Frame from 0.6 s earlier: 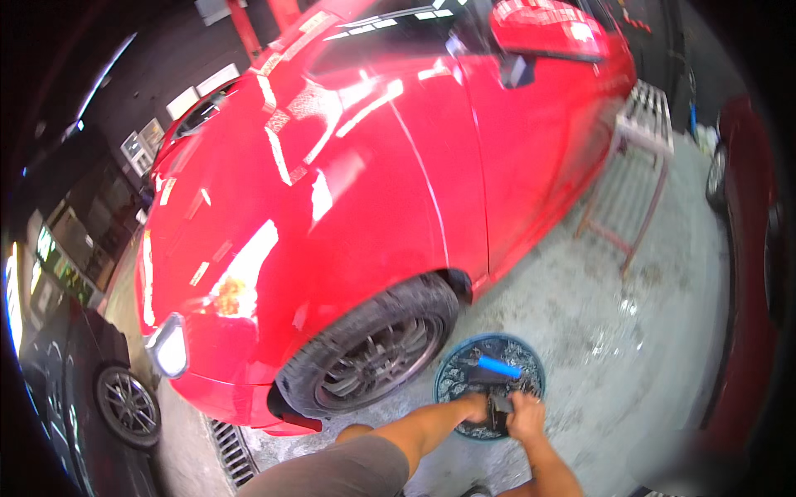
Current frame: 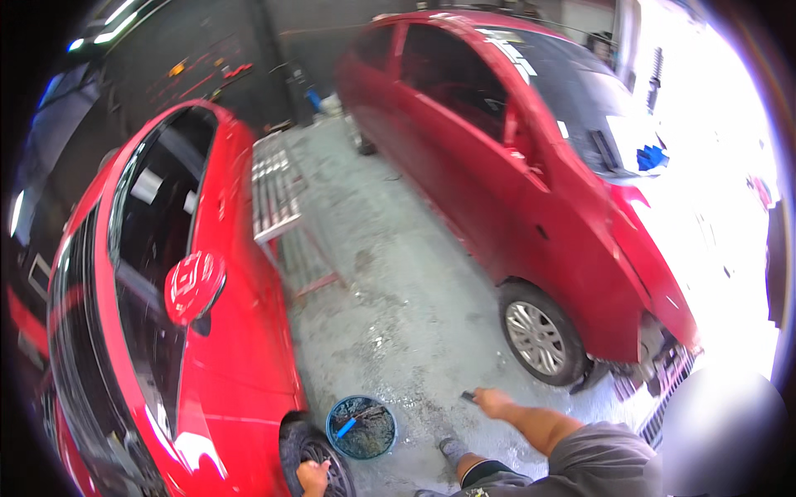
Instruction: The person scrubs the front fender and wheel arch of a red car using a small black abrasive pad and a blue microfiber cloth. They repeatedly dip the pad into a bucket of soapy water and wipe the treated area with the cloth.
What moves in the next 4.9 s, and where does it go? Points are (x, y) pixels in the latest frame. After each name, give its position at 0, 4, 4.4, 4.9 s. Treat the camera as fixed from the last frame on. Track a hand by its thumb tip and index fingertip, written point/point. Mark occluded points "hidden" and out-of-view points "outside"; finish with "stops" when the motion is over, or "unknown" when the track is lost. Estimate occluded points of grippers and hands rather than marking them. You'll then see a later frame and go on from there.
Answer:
blue microfiber cloth: (650, 158) (457, 178) hidden hidden
left hand: (328, 464)/(319, 471) outside outside outside
right hand: (475, 401)/(477, 399) (456, 124)/(422, 118) unknown

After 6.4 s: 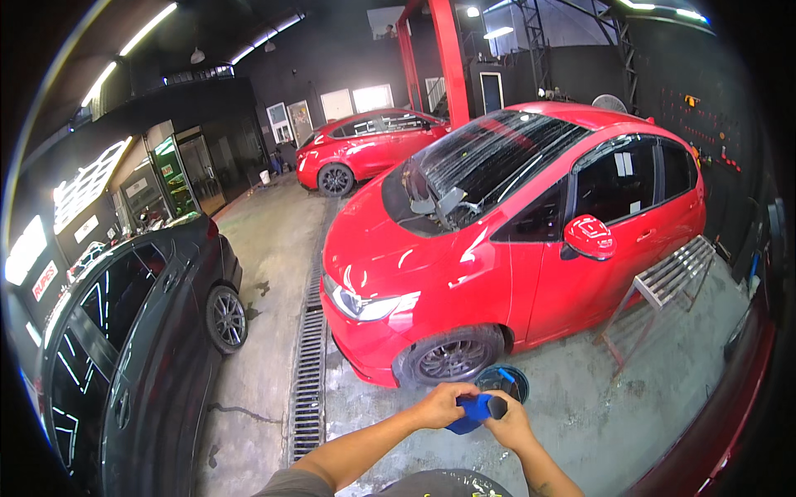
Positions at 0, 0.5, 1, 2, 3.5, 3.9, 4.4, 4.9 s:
blue microfiber cloth: (470, 413) (504, 415) (502, 385) (491, 388) stops
black abrasive pad: (496, 408) (522, 410) (538, 367) (462, 419) (453, 407) (493, 405) (494, 398) (494, 391)
black sanding block: hidden hidden hidden hidden hidden (511, 392) (517, 390) (498, 379)
left hand: (468, 411)/(479, 397) (343, 474)/(340, 466) (327, 467)/(324, 461) (451, 419)/(451, 419) (450, 405)/(451, 401) (486, 403)/(493, 396) (490, 384)/(489, 383) (488, 384)/(492, 386)
right hand: (478, 416)/(486, 397) (509, 399)/(509, 396) (525, 362)/(530, 360) (464, 423)/(468, 418) (501, 401)/(510, 398) (504, 395)/(518, 390) (510, 395)/(513, 392) (494, 399)/(500, 386)

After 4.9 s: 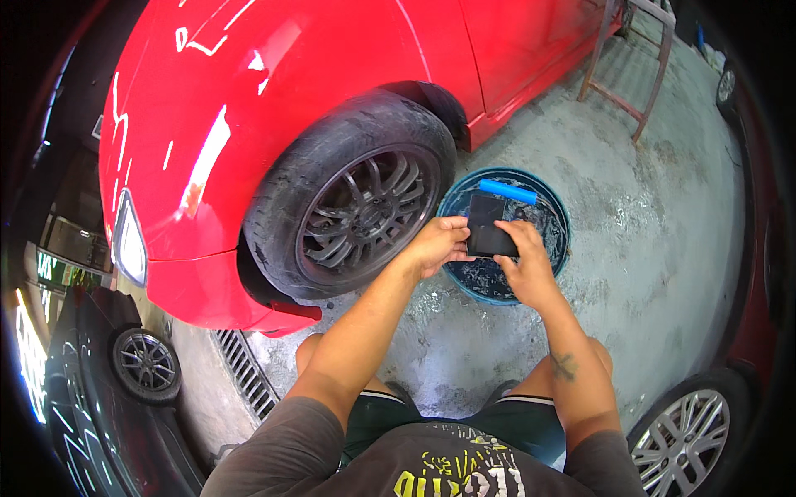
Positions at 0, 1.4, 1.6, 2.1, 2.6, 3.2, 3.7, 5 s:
blue microfiber cloth: (479, 234) (479, 234) (479, 234) (479, 234) (479, 234) (479, 234) (485, 236) (452, 218)
black abrasive pad: (491, 240) (497, 241) (490, 242) (502, 245) (500, 245) (529, 235) (522, 233) (500, 225)
left hand: (469, 231)/(480, 230) (471, 234)/(487, 229) (468, 235)/(481, 230) (488, 254)/(496, 231) (498, 248)/(500, 234) (485, 278)/(478, 255) (473, 223)/(478, 227) (423, 192)/(454, 188)
right hand: (501, 259)/(500, 223) (500, 264)/(499, 225) (501, 265)/(496, 228) (507, 254)/(522, 206) (501, 260)/(496, 228) (519, 235)/(529, 221) (507, 231)/(511, 227) (511, 202)/(504, 195)

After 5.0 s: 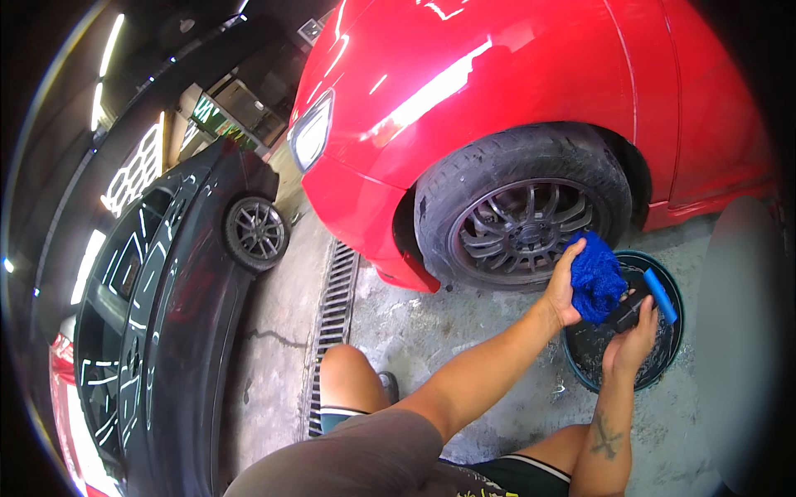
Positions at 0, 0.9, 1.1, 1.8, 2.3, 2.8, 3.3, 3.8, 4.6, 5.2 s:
blue microfiber cloth: (596, 278) (415, 22) (398, 25) (448, 32) (441, 33) (441, 38) (442, 35) (438, 40) (443, 44) (443, 54)
black abrasive pad: (628, 312) (537, 253) (518, 147) (539, 118) (495, 135) (443, 156) (503, 109) (422, 146) (413, 179) (423, 177)
left hand: (585, 240)/(612, 253) (389, 20)/outside (399, 44)/outside (446, 44)/(441, 0) (444, 48)/(435, 4) (437, 50)/(435, 10) (443, 48)/(436, 8) (437, 53)/(431, 11) stops
right hand: (648, 297)/(646, 287) (525, 238)/(552, 235) (497, 143)/(534, 137) (521, 115)/(556, 117) (483, 130)/(518, 130) (435, 157)/(466, 149) (487, 108)/(521, 100) (415, 148)/(444, 136) (414, 184)/(429, 165) (420, 187)/(434, 170)

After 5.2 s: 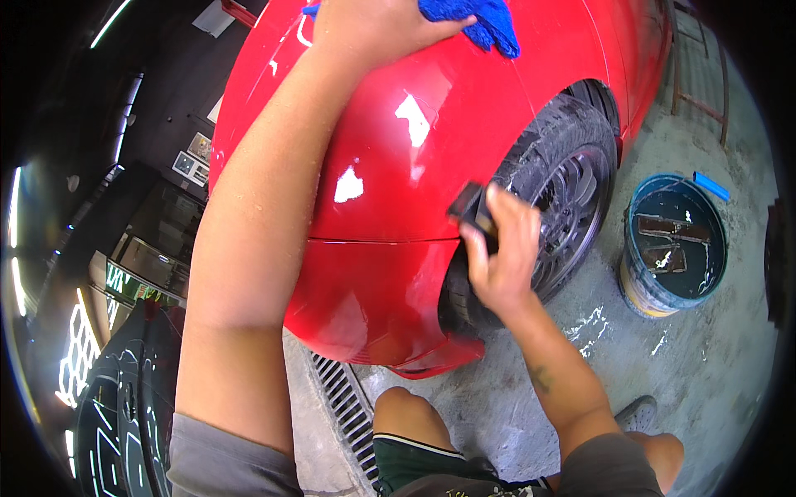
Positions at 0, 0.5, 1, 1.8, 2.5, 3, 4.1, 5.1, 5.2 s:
blue microfiber cloth: (475, 17) (488, 24) (477, 11) (483, 18) (481, 19) (488, 14) (494, 26) (489, 29) (492, 32)
black abrasive pad: (473, 209) (500, 149) (459, 199) (482, 129) (445, 220) (471, 224) (433, 197) (483, 129) (499, 113)
left hand: (453, 18)/outside (456, 18)/outside (464, 20)/outside (457, 17)/outside (457, 16)/outside (468, 13)/outside (465, 15)/outside (461, 19)/outside (458, 20)/outside
right hand: (468, 227)/(491, 190) (491, 165)/(518, 129) (462, 205)/(480, 163) (469, 149)/(495, 109) (449, 237)/(451, 202) (470, 239)/(471, 206) (457, 205)/(460, 167) (479, 155)/(497, 115) (481, 139)/(505, 101)

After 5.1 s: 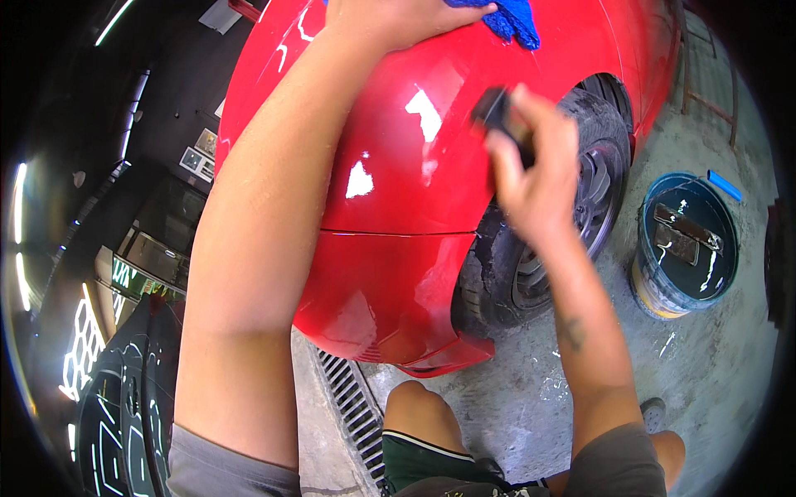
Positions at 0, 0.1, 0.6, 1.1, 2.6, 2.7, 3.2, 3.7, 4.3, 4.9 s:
blue microfiber cloth: (505, 17) (508, 20) (512, 17) (508, 25) outside outside outside outside outside outside
black abrasive pad: (500, 118) (515, 102) (489, 223) (440, 222) (542, 101) (573, 64) (556, 64) (500, 120) (563, 45) (513, 137)
left hand: (476, 7)/outside (473, 8)/outside (479, 7)/outside (474, 7)/outside (471, 4)/outside (470, 3)/outside (467, 5)/outside outside outside outside
right hand: (495, 146)/(514, 104) (497, 129)/(522, 90) (482, 232)/(494, 193) (462, 244)/(454, 205) (534, 109)/(564, 85) (554, 74)/(582, 59) (534, 75)/(566, 54) (494, 115)/(533, 83) (537, 63)/(563, 47) (505, 139)/(544, 112)

